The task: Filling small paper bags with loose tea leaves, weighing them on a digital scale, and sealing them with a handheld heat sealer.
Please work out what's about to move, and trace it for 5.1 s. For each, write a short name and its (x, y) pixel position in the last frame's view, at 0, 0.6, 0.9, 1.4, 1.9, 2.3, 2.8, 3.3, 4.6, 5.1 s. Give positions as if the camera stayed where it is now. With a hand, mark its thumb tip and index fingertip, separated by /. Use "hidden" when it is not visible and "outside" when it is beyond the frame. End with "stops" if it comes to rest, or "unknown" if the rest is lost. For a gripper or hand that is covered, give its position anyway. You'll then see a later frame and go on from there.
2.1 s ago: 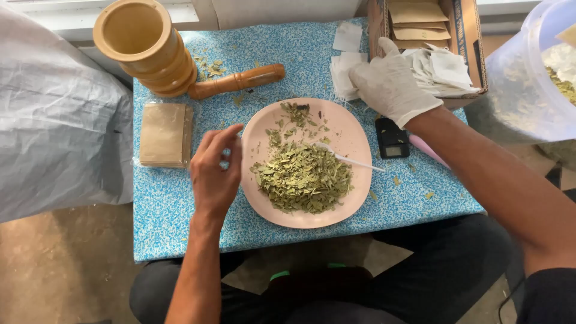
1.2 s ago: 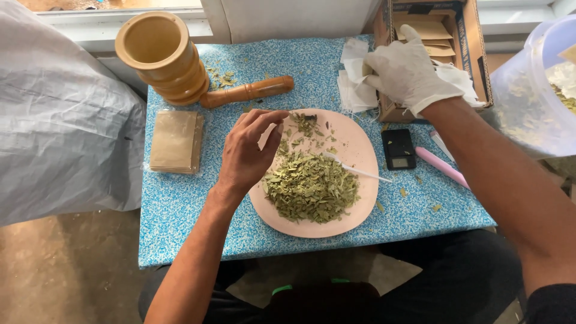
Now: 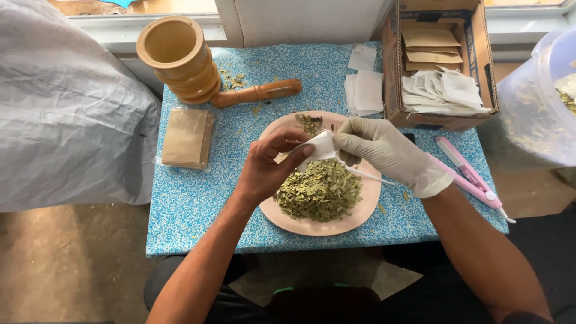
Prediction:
white paper tea bag: (319, 148) (310, 142) (312, 144) (316, 146) (284, 139) (283, 143) (285, 147) (290, 151) (304, 158) (311, 154)
white plastic spoon: (356, 172) (356, 172) (356, 172) (356, 172) (356, 172) (356, 172) (350, 156) (338, 141) (356, 129) (345, 135)
left hand: (316, 150)/(313, 139) (301, 140)/(309, 130) (304, 144)/(311, 136) (315, 153)/(321, 135) (289, 152)/(286, 127) (285, 155)/(284, 130) (288, 157)/(289, 134) (294, 163)/(294, 140) (307, 168)/(309, 141) (310, 170)/(310, 133)
right hand: (330, 140)/(335, 151) (324, 156)/(317, 127) (327, 147)/(321, 142) (329, 146)/(323, 141) (362, 143)/(364, 138) (369, 183)/(380, 166) (374, 156)/(368, 139) (341, 122)/(335, 131) (368, 106)/(358, 119) (338, 133)/(328, 137)

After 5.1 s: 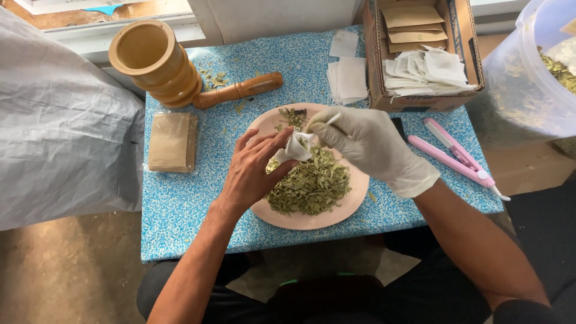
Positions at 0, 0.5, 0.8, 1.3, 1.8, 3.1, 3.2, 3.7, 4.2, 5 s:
white paper tea bag: (295, 148) (277, 137) (274, 136) (279, 140) (282, 142) (296, 150) (295, 147) (289, 143) (267, 139) (274, 147)
white plastic spoon: (322, 126) (335, 112) (336, 125) (326, 139) (340, 121) (314, 135) (313, 135) (308, 135) (324, 122) (327, 127)
left hand: (296, 163)/(291, 126) (280, 150)/(270, 119) (276, 149)/(265, 116) (277, 152)/(271, 120) (278, 155)/(274, 124) (292, 161)/(291, 125) (292, 161)/(288, 125) (300, 162)/(284, 123) (287, 153)/(266, 115) (295, 161)/(278, 122)
right hand: (314, 124)/(305, 129) (347, 94)/(339, 103) (343, 112)/(336, 117) (329, 121)/(324, 135) (353, 99)/(344, 113) (314, 130)/(304, 128) (318, 126)/(307, 126) (324, 131)/(310, 132) (334, 103)/(327, 113) (337, 103)/(331, 118)

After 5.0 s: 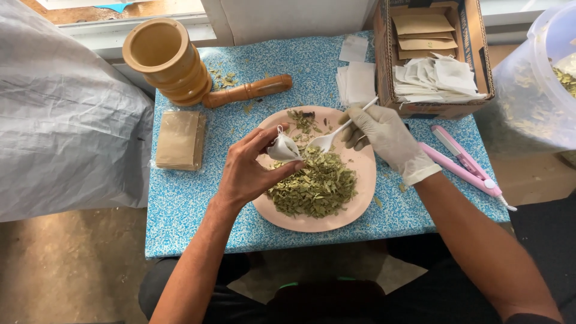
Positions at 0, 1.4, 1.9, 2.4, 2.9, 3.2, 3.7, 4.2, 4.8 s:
white paper tea bag: (284, 148) (292, 149) (284, 135) (297, 137) (297, 140) (299, 139) (303, 142) (299, 136) (298, 122)
white plastic spoon: (338, 131) (344, 125) (325, 163) (311, 161) stops
left hand: (304, 164)/(289, 124) (309, 172)/(295, 132) (275, 161)/(281, 121) (289, 153)/(294, 126) (292, 142)/(295, 133) (298, 145)/(296, 145) (299, 152)/(289, 148) (286, 143)/(286, 139) (291, 145)/(293, 140)
right hand: (347, 107)/(340, 122) (359, 117)/(348, 116) (352, 176)/(342, 164) (311, 156)/(313, 134) (310, 134)/(302, 130) (311, 134)/(310, 130) (313, 135)/(305, 114) (299, 145)/(301, 136) (316, 126)/(311, 123)

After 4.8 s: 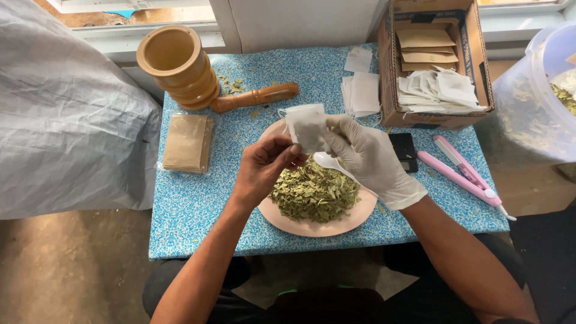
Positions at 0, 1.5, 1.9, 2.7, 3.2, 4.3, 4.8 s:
white paper tea bag: (307, 128) (300, 134) (304, 136) (299, 137) (305, 139) (288, 129) (284, 128)
left hand: (299, 150)/(301, 145) (301, 146)/(298, 147) (305, 155)/(302, 133) (301, 144)/(300, 142) (295, 146)/(296, 126) (277, 136)/(281, 134) (274, 133)/(277, 130)
right hand: (324, 132)/(320, 129) (308, 146)/(311, 123) (304, 154)/(314, 146) (322, 139)/(315, 135) (375, 144)/(363, 130) (424, 152)/(414, 144) (402, 160)/(387, 151)

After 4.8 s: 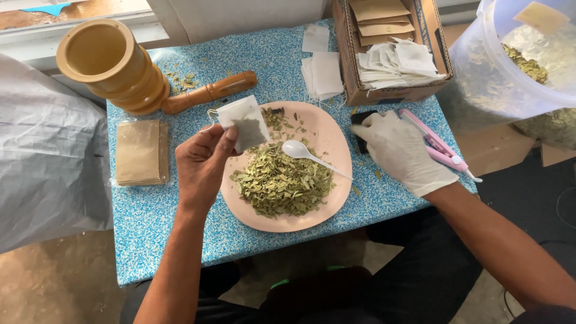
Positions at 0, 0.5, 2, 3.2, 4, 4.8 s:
white paper tea bag: (243, 123) (243, 123) (244, 122) (278, 133) (252, 119) (250, 119)
left hand: (232, 131)/(236, 127) (232, 131)/(237, 128) (231, 131)/(234, 123) (266, 148)/(272, 148) (243, 136)/(247, 132) (241, 134)/(245, 131)
right hand: (370, 139)/(355, 131) (379, 133)/(365, 126) (401, 138)/(381, 141) (328, 153)/(319, 142) (376, 137)/(377, 131) (361, 127)/(367, 124)

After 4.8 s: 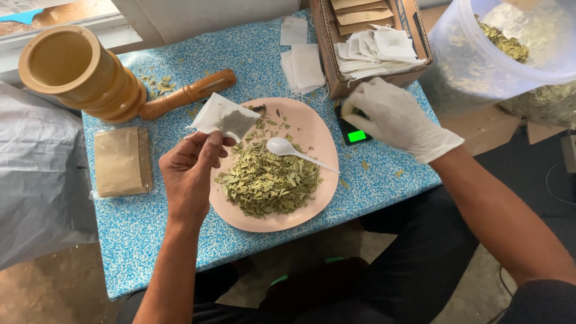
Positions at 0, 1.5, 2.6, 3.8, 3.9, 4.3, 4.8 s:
white paper tea bag: (226, 120) (330, 108) (351, 118) stops
left hand: (218, 136)/(223, 132) (253, 153)/(253, 136) (185, 134)/(188, 124) (209, 139)/(218, 126) (210, 137)/(221, 127) (211, 139)/(222, 127) (216, 142)/(224, 128)
right hand: (344, 118)/(350, 115) (345, 116)/(343, 106) (403, 139)/(415, 110) (326, 89)/(308, 84) (329, 90)/(313, 85) (336, 89)/(322, 83) (339, 88)/(324, 84)

